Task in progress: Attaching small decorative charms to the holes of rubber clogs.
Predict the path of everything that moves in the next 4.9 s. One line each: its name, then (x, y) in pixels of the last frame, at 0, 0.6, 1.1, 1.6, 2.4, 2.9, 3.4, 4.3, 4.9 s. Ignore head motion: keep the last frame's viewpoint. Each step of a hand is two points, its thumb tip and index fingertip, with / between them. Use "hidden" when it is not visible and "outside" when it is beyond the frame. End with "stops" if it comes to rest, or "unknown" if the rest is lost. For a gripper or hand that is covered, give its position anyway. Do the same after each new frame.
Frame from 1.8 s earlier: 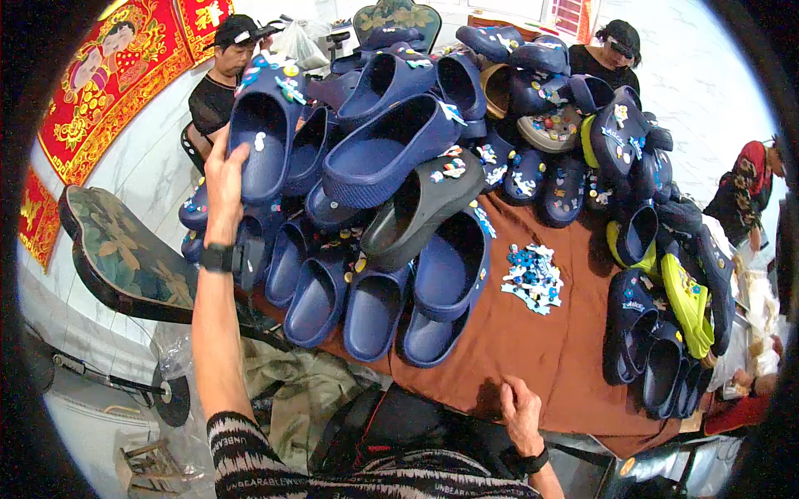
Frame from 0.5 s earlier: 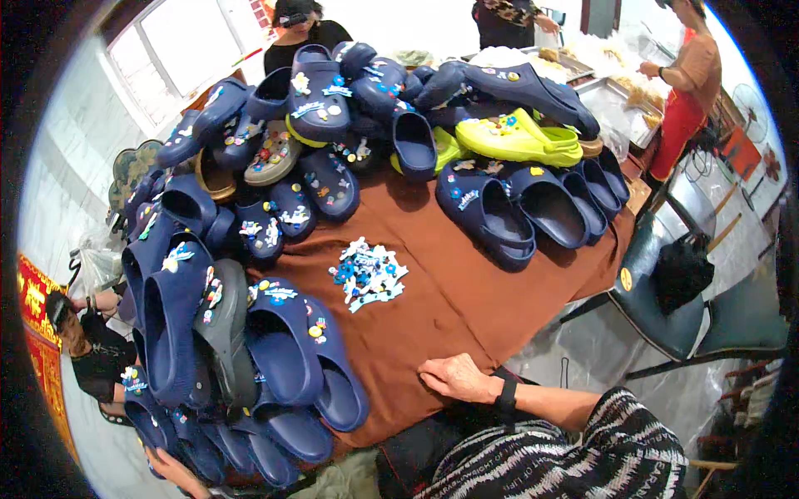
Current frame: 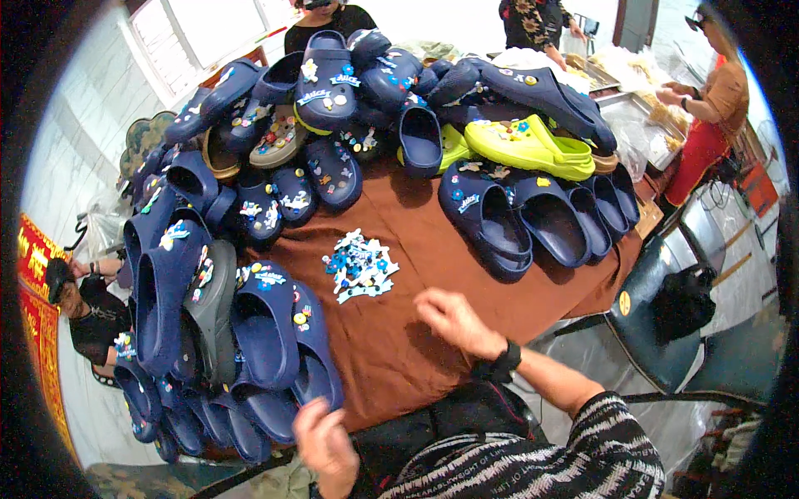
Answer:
navy clog with round holes: (543, 96) (541, 93) (532, 106) (409, 339) (408, 359) (409, 359) (406, 361) (397, 365) (395, 368)
left hand: (331, 426)/(330, 413) (410, 373)/(413, 363) (416, 375)/(420, 366) (408, 378)/(372, 352) (411, 379)/(363, 355) (400, 374)/(384, 339) (392, 375)/(382, 337) (385, 377)/(377, 342) (383, 371)/(380, 339)
right hand: (419, 308)/(417, 306) (550, 102)/(561, 89) (543, 152)/(553, 147) (431, 387)/(443, 378) (431, 337)/(432, 331) (390, 326)/(402, 312) (387, 323)/(397, 309) (383, 328)/(392, 317) (379, 328)/(384, 320)

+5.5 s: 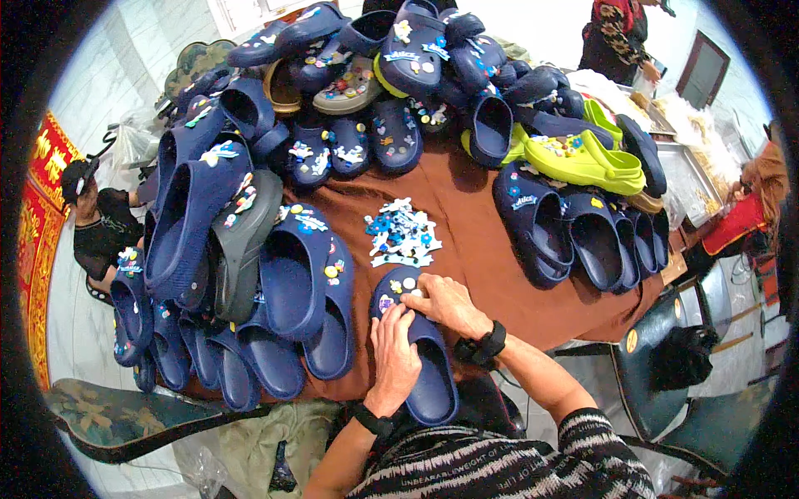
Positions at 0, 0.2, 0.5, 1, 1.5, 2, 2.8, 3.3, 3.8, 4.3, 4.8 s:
left hand: (409, 345)/(411, 311) (410, 344)/(413, 313) (412, 341)/(412, 312) (410, 344)/(413, 313) (407, 341)/(409, 312) (409, 341)/(412, 309) (403, 342)/(390, 297) (402, 342)/(389, 297) (399, 342)/(385, 296) (400, 340)/(388, 295) (402, 340)/(393, 296)
right hand: (406, 297)/(424, 292) (407, 295)/(418, 294) (416, 292)/(425, 295) (417, 291)/(424, 289) (412, 283)/(425, 284) (423, 247)/(423, 248) (391, 287)/(393, 274) (386, 286)/(390, 278) (387, 278)/(392, 272) (399, 288)/(408, 278) (398, 284)/(405, 276)

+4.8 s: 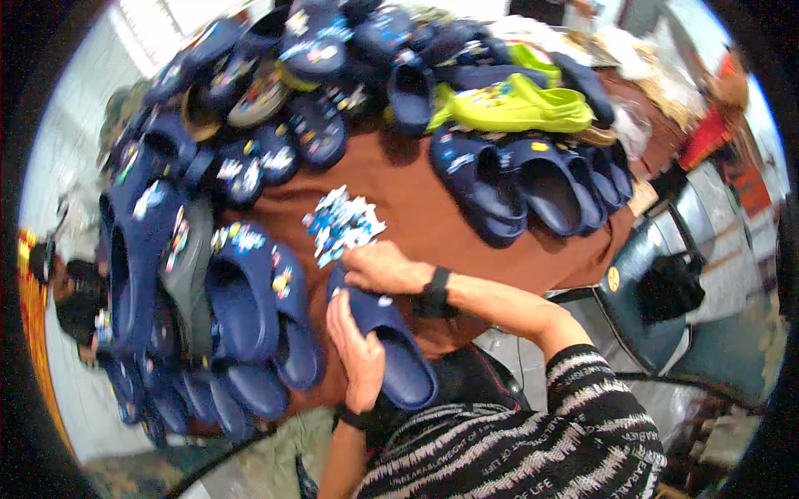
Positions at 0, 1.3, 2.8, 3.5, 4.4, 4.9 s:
left hand: (366, 333)/(344, 291) (378, 326)/(329, 292) (379, 329)/(349, 293) stops
right hand: (350, 277)/(356, 267) (341, 293)/(340, 281) (390, 299)/(389, 289) (385, 297)/(404, 291) (359, 218)/(357, 210) (347, 280)/(347, 273)

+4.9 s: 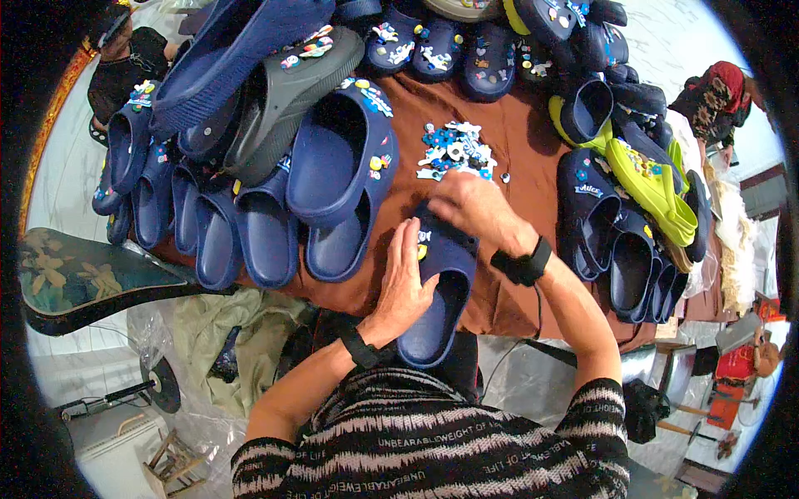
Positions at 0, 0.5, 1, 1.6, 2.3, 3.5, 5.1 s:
left hand: (431, 275)/(412, 219) (427, 275)/(402, 216) (422, 274)/(406, 217) (429, 276)/(428, 228) unknown
right hand: (436, 207)/(437, 201) (412, 243)/(411, 230) (413, 236)/(423, 230) (459, 155)/(462, 146) (468, 184)/(465, 160) (463, 145)/(467, 146) (475, 220)/(486, 215)

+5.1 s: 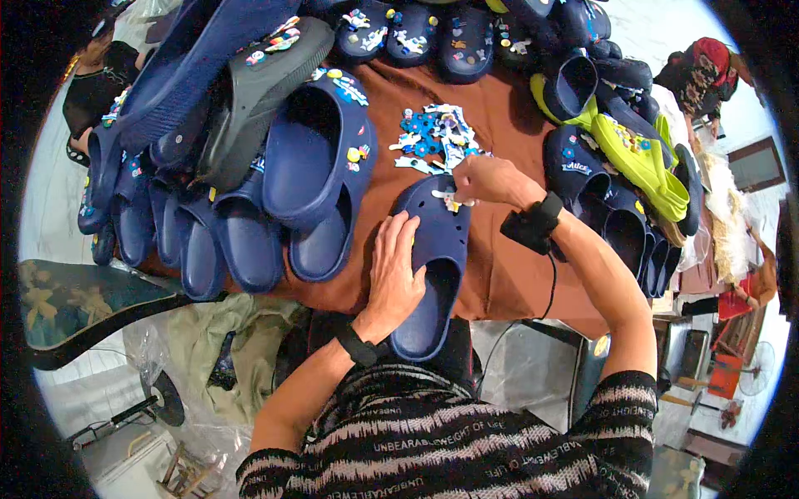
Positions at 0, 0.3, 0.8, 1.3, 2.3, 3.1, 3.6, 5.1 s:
right hand: (459, 201)/(471, 196) (461, 195)/(470, 191) (447, 196)/(455, 185) (469, 148)/(476, 144) (458, 207)/(461, 204) (451, 201)/(466, 195) (447, 200)/(462, 196) (455, 211)/(454, 202)

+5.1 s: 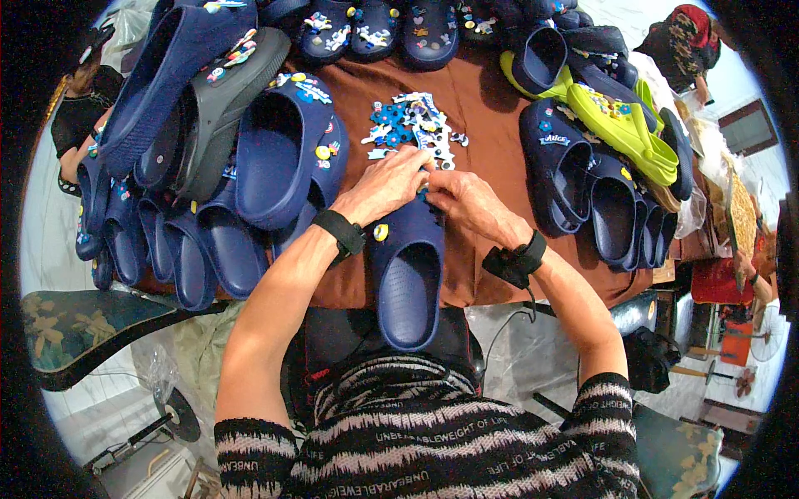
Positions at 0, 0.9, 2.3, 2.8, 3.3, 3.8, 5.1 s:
blue flower charm: (423, 191) (435, 192) (414, 172) (410, 175) (406, 177) stops
small black and white charm: hidden hidden hidden hidden hidden (482, 153) (431, 201)
left hand: (422, 175)/(423, 167) (425, 174)/(425, 168) (401, 210)/(389, 182) (424, 252)/(403, 202) (415, 248)/(400, 201) (404, 252)/(398, 201) (400, 250)/(395, 201)
right hand: (431, 199)/(430, 191) (440, 204)/(439, 198) (430, 182)/(430, 172) (414, 184)/(418, 181) (417, 189)/(420, 185) (480, 147)/(477, 146) (437, 196)/(439, 208)

